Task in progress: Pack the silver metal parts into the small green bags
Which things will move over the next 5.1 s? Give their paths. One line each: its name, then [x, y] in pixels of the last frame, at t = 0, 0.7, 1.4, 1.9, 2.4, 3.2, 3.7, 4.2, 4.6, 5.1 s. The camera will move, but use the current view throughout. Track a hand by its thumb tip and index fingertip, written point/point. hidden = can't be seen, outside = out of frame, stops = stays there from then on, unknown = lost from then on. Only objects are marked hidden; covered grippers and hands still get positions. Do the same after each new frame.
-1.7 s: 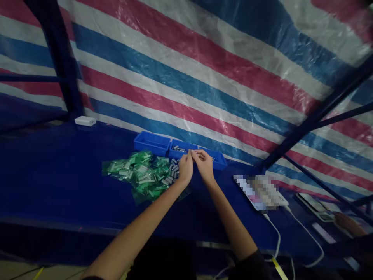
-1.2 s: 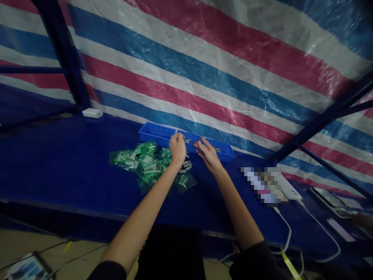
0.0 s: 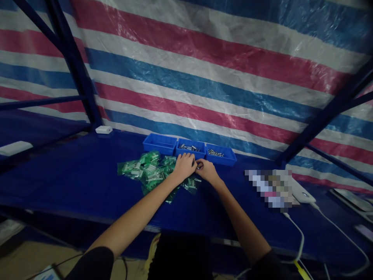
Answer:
small silver metal part: hidden hidden [194, 154] [196, 150] [195, 148] [201, 152] [197, 152] [198, 154] hidden hidden
left hand: [195, 161]/[194, 161] [192, 164]/[191, 163] [191, 151]/[192, 157] [195, 148]/[194, 153] [196, 147]/[194, 153] [198, 158]/[192, 157] [202, 167]/[196, 165] [207, 175]/[202, 172] [206, 172]/[202, 169] [199, 155]/[196, 153]
right hand: [194, 169]/[194, 164] [194, 168]/[192, 164] [194, 154]/[191, 157] [198, 150]/[196, 151] [195, 151]/[194, 149] [204, 145]/[200, 147] [199, 149]/[196, 149] [199, 152]/[197, 151] [199, 150]/[198, 143] [198, 150]/[194, 152]

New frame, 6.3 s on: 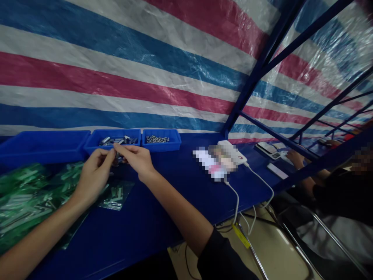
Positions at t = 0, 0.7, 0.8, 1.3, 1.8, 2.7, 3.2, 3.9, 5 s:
small silver metal part: [115, 149] [124, 148] [125, 150] [119, 147] hidden hidden hidden hidden hidden
left hand: [116, 152]/[114, 158] [124, 169]/[121, 161] [125, 170]/[125, 163] [127, 167]/[125, 166] [107, 152]/[111, 150] [112, 177]/[111, 174] [114, 165]/[116, 159] [110, 161]/[112, 153] [108, 151]/[109, 151]
right hand: [114, 145]/[113, 147] [126, 144]/[122, 144] [125, 144]/[124, 147] [119, 148]/[119, 145] [106, 160]/[106, 157] [117, 150]/[117, 145] [126, 149]/[123, 148] [114, 154]/[118, 157] [115, 151]/[112, 151]

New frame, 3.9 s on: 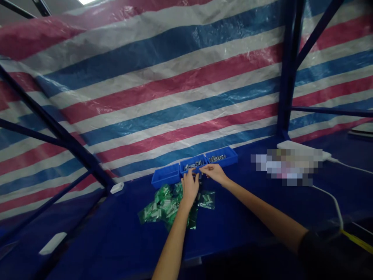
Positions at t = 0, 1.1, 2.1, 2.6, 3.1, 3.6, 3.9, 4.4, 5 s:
left hand: [198, 174]/[197, 169] [197, 167]/[196, 168] [202, 179]/[204, 176] [198, 171]/[199, 168] [197, 171]/[197, 169] [200, 180]/[198, 173] [198, 179]/[199, 178] [199, 173]/[199, 171] [197, 167]/[196, 169]
right hand: [200, 169]/[201, 171] [199, 167]/[197, 168] [204, 171]/[202, 171] [199, 177]/[197, 176] [204, 165]/[203, 166] [203, 169]/[200, 168] [203, 172]/[199, 171] [202, 169]/[199, 169] [200, 167]/[199, 167]

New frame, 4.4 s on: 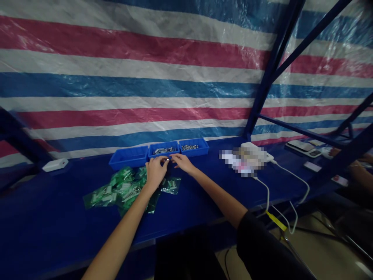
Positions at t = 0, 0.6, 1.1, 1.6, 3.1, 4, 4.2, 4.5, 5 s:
left hand: [168, 160]/[168, 159] [166, 154]/[165, 156] [162, 170]/[158, 165] [161, 170]/[161, 170] [160, 169]/[157, 165] [168, 157]/[168, 154] [169, 160]/[168, 156] [169, 171]/[169, 169] [169, 157]/[169, 157]
right hand: [171, 157]/[169, 156] [169, 154]/[169, 155] [172, 154]/[170, 151] [168, 160]/[166, 159] [172, 153]/[170, 153] [168, 158]/[165, 162] [170, 157]/[170, 159] [173, 151]/[172, 145] [172, 159]/[165, 161]

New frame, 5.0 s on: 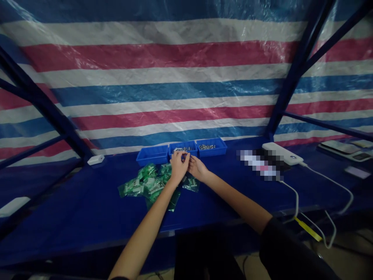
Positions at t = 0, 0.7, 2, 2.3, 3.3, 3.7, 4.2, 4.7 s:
left hand: [189, 154]/[188, 155] [188, 157]/[188, 161] [173, 149]/[174, 151] [178, 155]/[178, 156] [189, 158]/[188, 162] [185, 152]/[189, 159] [191, 166]/[189, 166] [188, 169]/[189, 164]
right hand: [191, 156]/[185, 158] [193, 148]/[191, 150] [175, 185]/[174, 184] [182, 176]/[181, 170] [191, 162]/[190, 160] [186, 155]/[185, 158] [190, 159]/[188, 155] [190, 167]/[189, 164]

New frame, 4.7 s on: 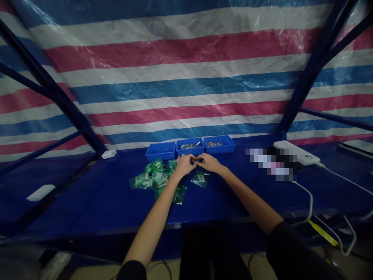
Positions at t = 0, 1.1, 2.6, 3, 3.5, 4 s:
small silver metal part: [196, 161] [196, 149] [191, 151] [192, 153] hidden hidden
left hand: [195, 165]/[196, 160] [196, 151]/[194, 151] [191, 150]/[193, 156] [192, 152]/[194, 157] [188, 151]/[190, 153] [196, 165]/[195, 164]
right hand: [197, 163]/[195, 160] [197, 148]/[195, 153] [193, 153]/[191, 152] [194, 154]/[192, 153] [197, 151]/[196, 144] [197, 166]/[196, 164]

